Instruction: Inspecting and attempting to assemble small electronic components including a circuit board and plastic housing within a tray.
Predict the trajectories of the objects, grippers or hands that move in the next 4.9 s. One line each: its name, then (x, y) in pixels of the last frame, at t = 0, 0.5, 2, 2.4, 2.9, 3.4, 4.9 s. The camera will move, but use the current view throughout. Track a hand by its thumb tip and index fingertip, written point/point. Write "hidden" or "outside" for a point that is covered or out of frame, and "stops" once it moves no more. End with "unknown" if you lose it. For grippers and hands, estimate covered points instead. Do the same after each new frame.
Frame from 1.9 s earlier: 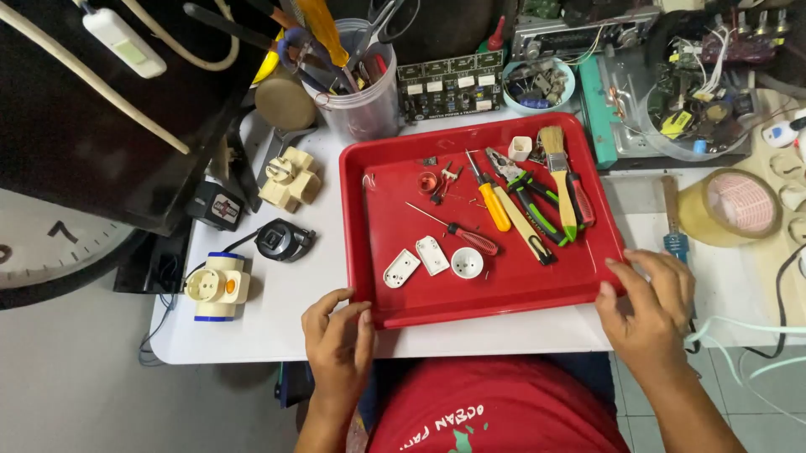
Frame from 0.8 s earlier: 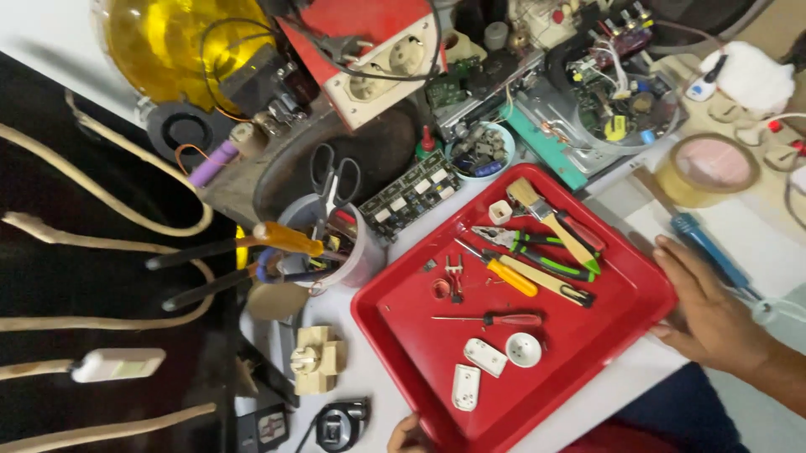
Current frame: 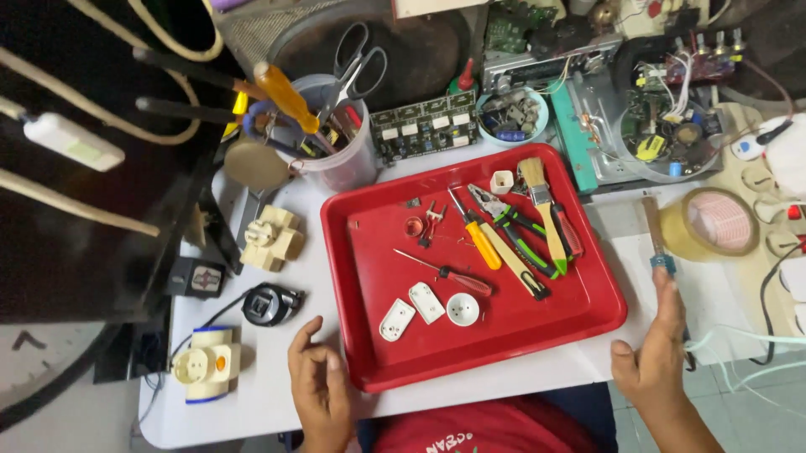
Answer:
small red plastic ring: (414, 226) (414, 226) (411, 223) (398, 219) (382, 214) hidden (392, 231)
left hand: (329, 360)/(340, 365) (380, 318)/(382, 324) (421, 242)/(401, 214) (402, 233)/(396, 216) (389, 222)/(385, 205) (384, 234)/(386, 219) outside
right hand: (620, 342)/(671, 284) (506, 231)/(512, 186) (484, 204)/(477, 189) (424, 203)/(416, 204) (443, 202)/(435, 201) (430, 287)/(424, 282) unknown

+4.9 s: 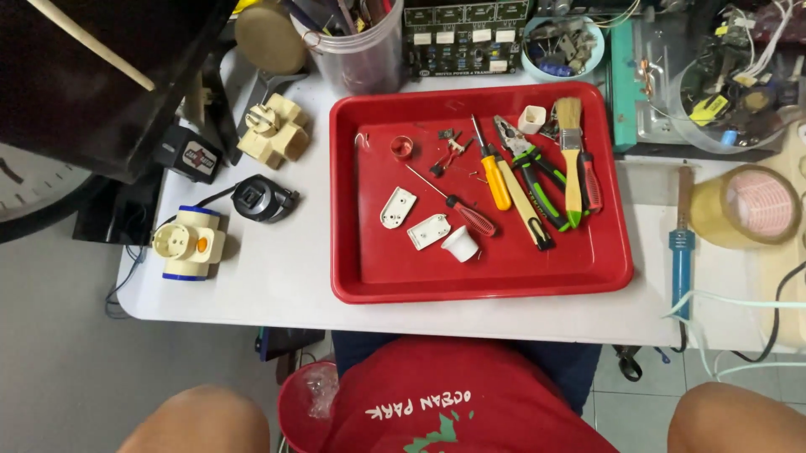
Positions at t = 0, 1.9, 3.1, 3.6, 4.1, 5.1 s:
white square charger housing: (531, 120) (531, 120) (532, 118) (535, 120) (645, 27) outside
left hand: (191, 403)/(206, 397) (186, 236)/(204, 229) (400, 127)/(401, 124) (394, 123)/(398, 115) (393, 123)/(397, 115) (385, 112)/(388, 108)

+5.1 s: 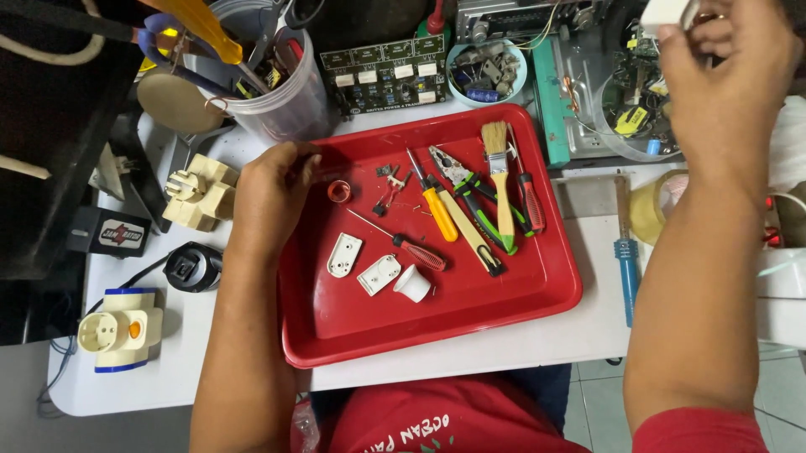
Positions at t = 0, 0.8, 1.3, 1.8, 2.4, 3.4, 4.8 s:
white square charger housing: (667, 13) (508, 61) (415, 143) (339, 150) (333, 151) (348, 164) (358, 172)
wooden paintbrush with green tip: (500, 180) (500, 180) (500, 180) (478, 154) (420, 247) (427, 258) (427, 258)
small charger circuit board: (484, 149) (484, 149) (484, 149) (484, 149) (484, 149) (473, 144) (504, 111)
left hand: (314, 161)/(316, 156) (328, 166)/(330, 156) (424, 164)/(410, 149) (353, 169)/(340, 136) (350, 169)/(329, 145) (361, 181)/(348, 150) (361, 190)/(356, 162)
right hand: (666, 30)/(685, 4) (511, 74)/(517, 50) (423, 159)/(417, 137) (468, 190)/(484, 164) (438, 254)/(435, 242) (484, 142)/(486, 130) (521, 124)/(526, 104)

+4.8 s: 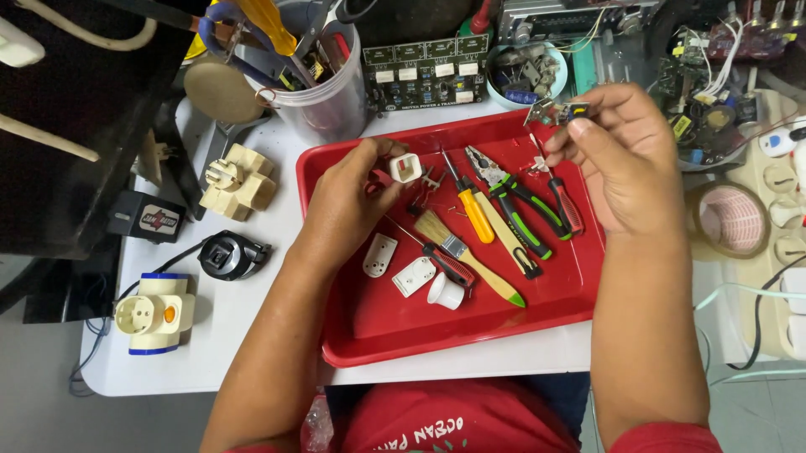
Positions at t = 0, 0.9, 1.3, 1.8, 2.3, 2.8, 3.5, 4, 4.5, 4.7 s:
white square charger housing: (404, 167) (400, 167) (387, 159) (373, 150) (387, 158) (388, 161) (390, 165) (394, 164) (391, 164) (407, 166)
small charger circuit board: (558, 112) (523, 144) (514, 151) (514, 151) (514, 151) (514, 151) (513, 154) (519, 128) (559, 92) (543, 98)
small white charger end cap: (540, 164) (540, 164) (540, 164) (541, 166) (532, 144) (550, 142) (539, 166) (532, 181) stops
left hand: (402, 186)/(400, 157) (408, 185)/(409, 149) (389, 176)/(394, 142) (379, 166)/(380, 135) (386, 176)/(393, 138) (384, 177)/(395, 140) (398, 178)/(398, 148) (386, 182)/(402, 143) (406, 182)/(399, 152) (418, 185)/(418, 144)
right hand: (573, 126)/(580, 106) (537, 145)/(528, 125) (543, 138)/(534, 129) (549, 176)/(538, 164) (545, 147)/(536, 141) (566, 149)/(558, 145) (522, 176)/(517, 156) (538, 143)/(529, 126) (581, 105)/(590, 95) (572, 113)/(578, 110)

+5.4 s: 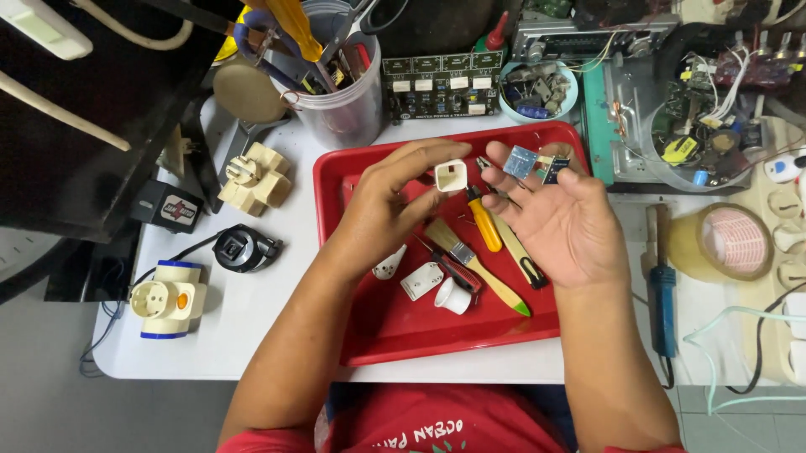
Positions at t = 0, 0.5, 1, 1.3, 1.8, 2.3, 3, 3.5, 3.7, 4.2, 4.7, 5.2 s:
white square charger housing: (451, 175) (447, 179) (449, 181) (452, 184) (452, 184) (450, 187) (456, 183) (450, 187) (451, 187) (455, 191) stops
small charger circuit board: (536, 166) (518, 177) (478, 189) (486, 192) (488, 187) (488, 188) (495, 182) (481, 189) (479, 191) (473, 196) (465, 195) (459, 194)
left hand: (441, 193)/(467, 147) (434, 195)/(459, 150) (455, 190)/(466, 156) (457, 192)/(469, 160) (458, 192)/(466, 157) (457, 199)/(443, 171) (466, 196)/(468, 148) (449, 178)/(468, 142) (442, 179)/(465, 144) (445, 180)/(470, 146) (442, 178)/(475, 147) (436, 177)/(474, 150)
right hand: (560, 175)/(545, 165) (527, 194)/(528, 165) (479, 205)/(493, 172) (485, 202)/(498, 179) (491, 201)/(510, 174) (487, 201)/(507, 179) (495, 200)/(514, 171) (483, 202)/(498, 175) (479, 201)/(493, 174) (468, 205)/(480, 181) (459, 211)/(473, 188) (456, 217)/(474, 190)

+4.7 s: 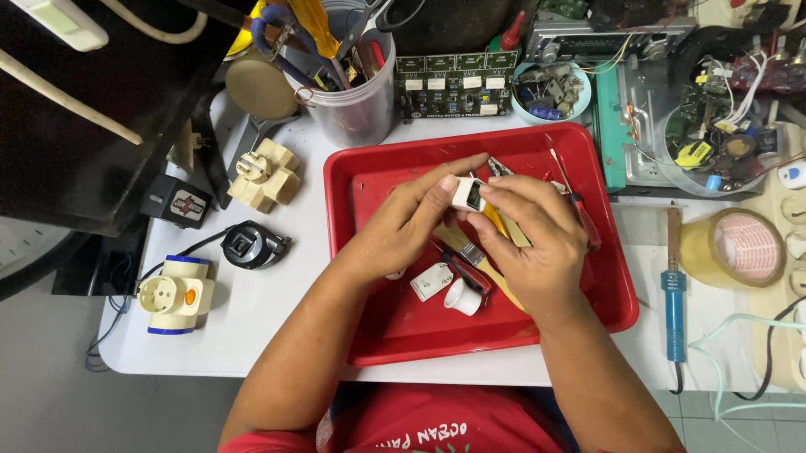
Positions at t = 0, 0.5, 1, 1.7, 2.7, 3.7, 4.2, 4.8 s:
white square charger housing: (467, 194) (465, 194) (462, 192) (463, 192) (464, 190) (458, 188) (460, 175) (436, 165)
small charger circuit board: (476, 195) (470, 194) (467, 193) (468, 192) (469, 190) (465, 188) (467, 172) (440, 163)
left hand: (454, 178)/(488, 147) (449, 176)/(487, 150) (444, 173)/(485, 150) (445, 172)/(486, 151) (445, 172)/(486, 148) (442, 171)/(483, 148) (440, 167)/(479, 157) (417, 150)/(448, 175)
right hand: (470, 211)/(485, 188) (467, 217)/(486, 190) (467, 217)/(480, 188) (472, 213)/(491, 183) (473, 210)/(473, 185) (465, 224)/(460, 193) (525, 200)/(527, 167) (553, 200)/(553, 186)

